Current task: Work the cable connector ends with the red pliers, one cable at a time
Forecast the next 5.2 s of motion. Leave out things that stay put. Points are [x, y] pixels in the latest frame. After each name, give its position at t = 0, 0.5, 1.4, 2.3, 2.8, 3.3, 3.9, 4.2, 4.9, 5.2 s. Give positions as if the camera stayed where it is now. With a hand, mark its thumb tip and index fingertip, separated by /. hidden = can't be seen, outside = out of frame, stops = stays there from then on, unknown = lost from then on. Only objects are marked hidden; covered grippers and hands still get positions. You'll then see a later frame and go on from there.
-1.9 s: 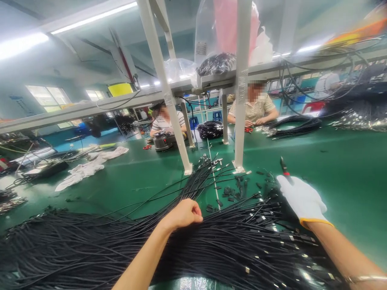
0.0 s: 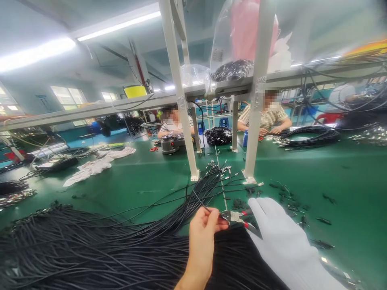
red-handled pliers: [243, 219] [244, 221] [243, 221] [246, 224] [243, 223] [246, 221] [246, 221] [245, 225] [248, 230] [249, 231]
black cable with metal connector: [207, 209] [207, 209] [207, 209] [207, 209] [204, 208] [216, 207] [216, 207] [219, 210] [219, 213] [218, 214]
left hand: [221, 206]/[220, 215] [220, 208]/[221, 215] [220, 208]/[221, 215] [223, 213]/[221, 213] [221, 210]/[220, 212] [225, 213]/[223, 210] [226, 215]/[226, 212] [227, 223]/[228, 220] [229, 229]/[229, 229] [230, 227]/[228, 227]
right hand: [250, 220]/[249, 201] [246, 219]/[250, 201] [253, 218]/[251, 206] [252, 224]/[258, 223] [248, 224]/[256, 223] [253, 217]/[251, 202] [254, 217]/[251, 199] [253, 219]/[249, 200] [254, 221]/[260, 225] [255, 226]/[261, 229]

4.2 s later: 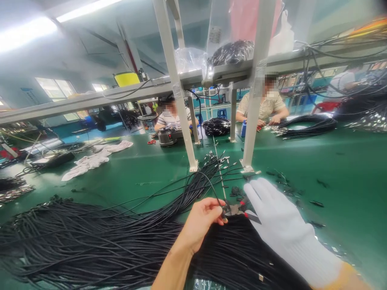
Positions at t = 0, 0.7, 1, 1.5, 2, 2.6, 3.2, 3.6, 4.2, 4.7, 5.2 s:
black cable with metal connector: [217, 197] [217, 200] [216, 201] [205, 195] [207, 196] [209, 197] [206, 197] [202, 194] [208, 193] [207, 197] [208, 210]
left hand: [225, 208]/[226, 205] [227, 214]/[227, 214] [228, 212]/[225, 212] [220, 200]/[216, 201] [222, 199]/[217, 201] [222, 198]/[218, 201] [221, 201]/[216, 203] [218, 199]/[214, 203] [220, 198]/[220, 198] [222, 205]/[224, 201] [217, 206]/[222, 198]
right hand: [250, 204]/[246, 187] [251, 205]/[256, 209] [252, 211]/[257, 213] [247, 209]/[247, 195] [245, 209]/[249, 197] [242, 213]/[246, 205] [241, 215]/[249, 215] [240, 212]/[250, 211] [245, 210]/[253, 214] [247, 212]/[254, 212] [245, 213]/[248, 209]

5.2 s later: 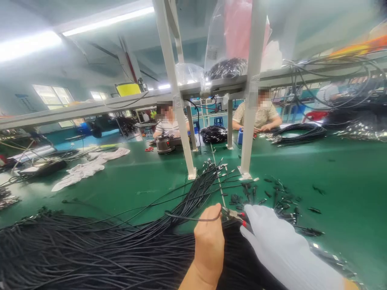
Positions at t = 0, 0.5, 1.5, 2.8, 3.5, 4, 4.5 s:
red-handled pliers: [242, 218] [240, 220] [245, 213] [248, 223] [262, 219] [263, 198] [246, 217]
black cable with metal connector: [209, 220] [209, 221] [210, 204] [224, 217] [229, 233] [224, 218] [223, 216]
left hand: [217, 215]/[223, 206] [215, 214]/[222, 205] [217, 202]/[218, 206] [230, 223]/[231, 234] [239, 230]/[230, 257] [228, 221]/[228, 236] [227, 217]/[227, 237]
right hand: [246, 222]/[249, 217] [247, 217]/[252, 222] [247, 212]/[248, 205] [250, 224]/[258, 226] [253, 203]/[255, 224] [262, 198]/[265, 197] [251, 213]/[250, 198]

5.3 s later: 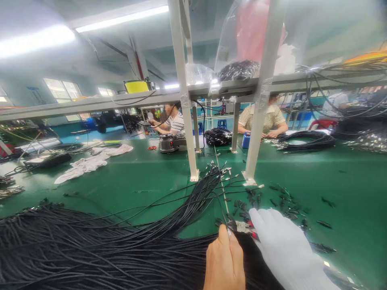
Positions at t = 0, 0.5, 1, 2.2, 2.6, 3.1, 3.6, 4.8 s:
red-handled pliers: [250, 230] [250, 232] [254, 222] [264, 246] [262, 246] [253, 242] [249, 242] [250, 243]
black cable with metal connector: [229, 229] [229, 231] [247, 241] [230, 227] [230, 223] [223, 221] stops
left hand: [233, 246]/[231, 232] [236, 247]/[231, 230] [246, 253]/[244, 266] [236, 227]/[236, 238] [235, 220]/[235, 232] [230, 226]/[230, 241] [228, 226]/[227, 239] [230, 227]/[226, 239]
right hand: [259, 225]/[251, 213] [261, 229]/[254, 224] [255, 220]/[261, 224] [261, 250]/[283, 266] [260, 265]/[270, 284] [249, 244]/[258, 257] [247, 243]/[255, 254] [248, 243]/[261, 257]

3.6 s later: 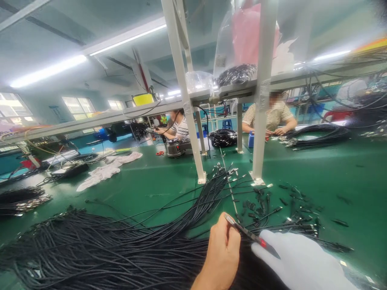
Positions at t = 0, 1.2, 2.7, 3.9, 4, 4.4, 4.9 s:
red-handled pliers: [259, 241] [260, 242] [262, 240] [264, 240] [265, 240] [262, 249] [268, 242]
left hand: [236, 224]/[235, 237] [238, 226]/[234, 237] [241, 227]/[238, 236] [238, 212]/[240, 219] [238, 214]/[240, 218] [233, 217]/[238, 224] [237, 216]/[236, 214]
right hand: [256, 242]/[266, 253] [258, 242]/[272, 255] [261, 243]/[273, 258] [268, 254]/[281, 270] [270, 260]/[279, 274] [263, 264]/[271, 285] [263, 250]/[278, 263]

